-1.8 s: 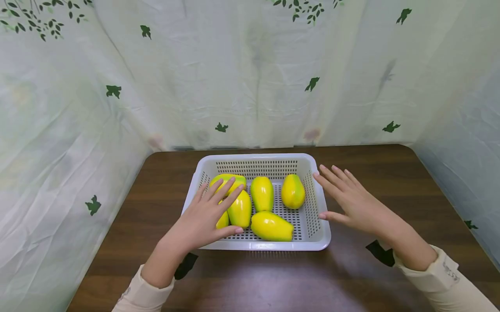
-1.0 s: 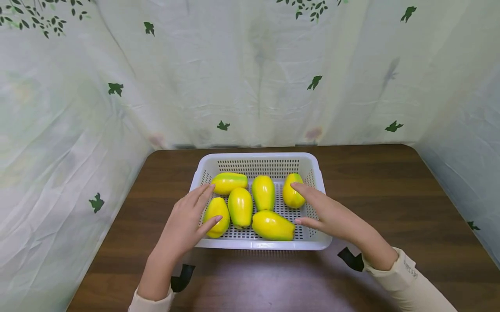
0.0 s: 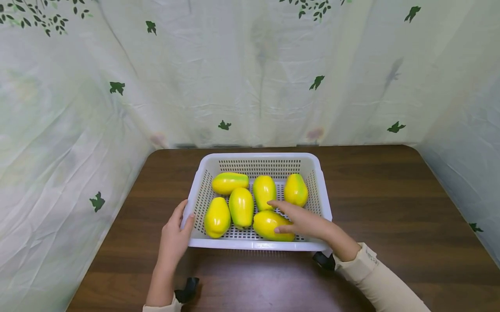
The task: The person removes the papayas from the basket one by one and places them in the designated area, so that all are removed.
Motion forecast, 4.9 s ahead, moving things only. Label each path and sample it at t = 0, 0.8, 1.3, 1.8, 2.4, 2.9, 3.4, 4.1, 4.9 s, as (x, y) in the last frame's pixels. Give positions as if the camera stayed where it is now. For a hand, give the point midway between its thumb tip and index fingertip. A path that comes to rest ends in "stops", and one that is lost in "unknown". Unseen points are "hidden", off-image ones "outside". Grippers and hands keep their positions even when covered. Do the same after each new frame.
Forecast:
yellow-green papaya: (273, 226) (272, 224) (272, 214) (287, 201) (320, 181) (338, 177) (340, 186) (339, 188) (346, 186)
right hand: (264, 216) (266, 219) (267, 211) (285, 199) (321, 179) (337, 175) (338, 181) (337, 181) (338, 167)

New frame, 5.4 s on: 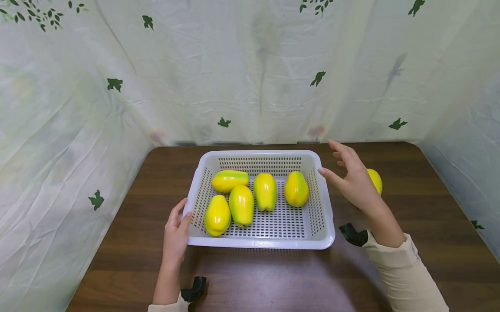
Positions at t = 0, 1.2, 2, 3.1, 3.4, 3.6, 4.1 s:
yellow-green papaya: (296, 188) (296, 188) (288, 190) (284, 180) (285, 174) (289, 171) (312, 166)
right hand: (316, 156) (274, 169) (274, 184) (275, 176) (277, 170) (281, 167) (304, 163)

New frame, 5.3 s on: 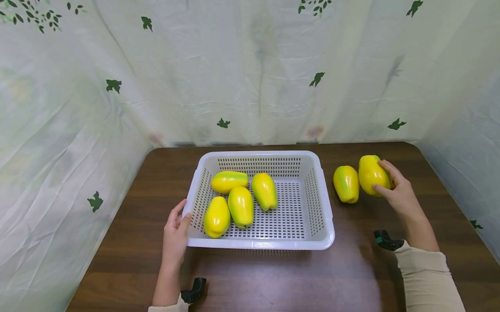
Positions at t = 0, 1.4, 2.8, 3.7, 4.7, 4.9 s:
right hand: (369, 171) (366, 181) (356, 162) (299, 157) (265, 164) (263, 165)

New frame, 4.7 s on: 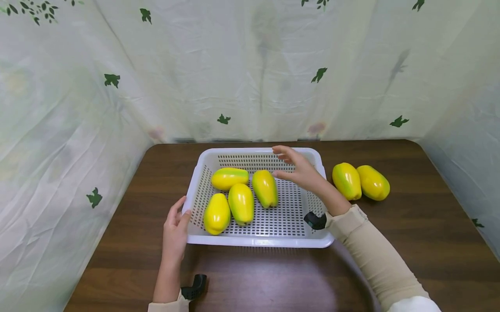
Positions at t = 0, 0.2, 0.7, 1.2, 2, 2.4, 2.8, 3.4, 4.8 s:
yellow-green papaya: (265, 188) (265, 188) (265, 188) (265, 188) (268, 188) (268, 182) (269, 174) (280, 167) (344, 177)
right hand: (265, 161) (264, 162) (259, 173) (256, 182) (258, 180) (259, 175) (263, 167) (276, 161) (342, 174)

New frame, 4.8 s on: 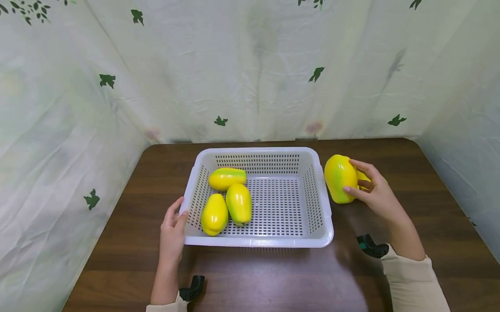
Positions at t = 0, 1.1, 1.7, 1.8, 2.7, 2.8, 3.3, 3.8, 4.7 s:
yellow-green papaya: (341, 179) (337, 209) (336, 201) stops
right hand: (339, 173) (331, 202) (340, 195) (342, 192) (332, 162) (327, 159) (290, 152) (254, 154) (227, 179)

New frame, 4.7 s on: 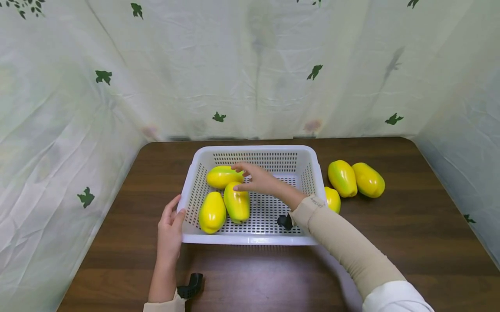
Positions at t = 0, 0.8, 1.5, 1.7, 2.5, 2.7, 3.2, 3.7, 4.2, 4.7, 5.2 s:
yellow-green papaya: (237, 202) (237, 202) (236, 199) (235, 195) (242, 178) (249, 176) (276, 173) (303, 176) (327, 183) (344, 188) (357, 204)
right hand: (225, 178) (225, 193) (225, 189) (224, 186) (235, 168) (243, 166) (270, 164) (299, 167) (325, 175) (344, 180) (356, 195)

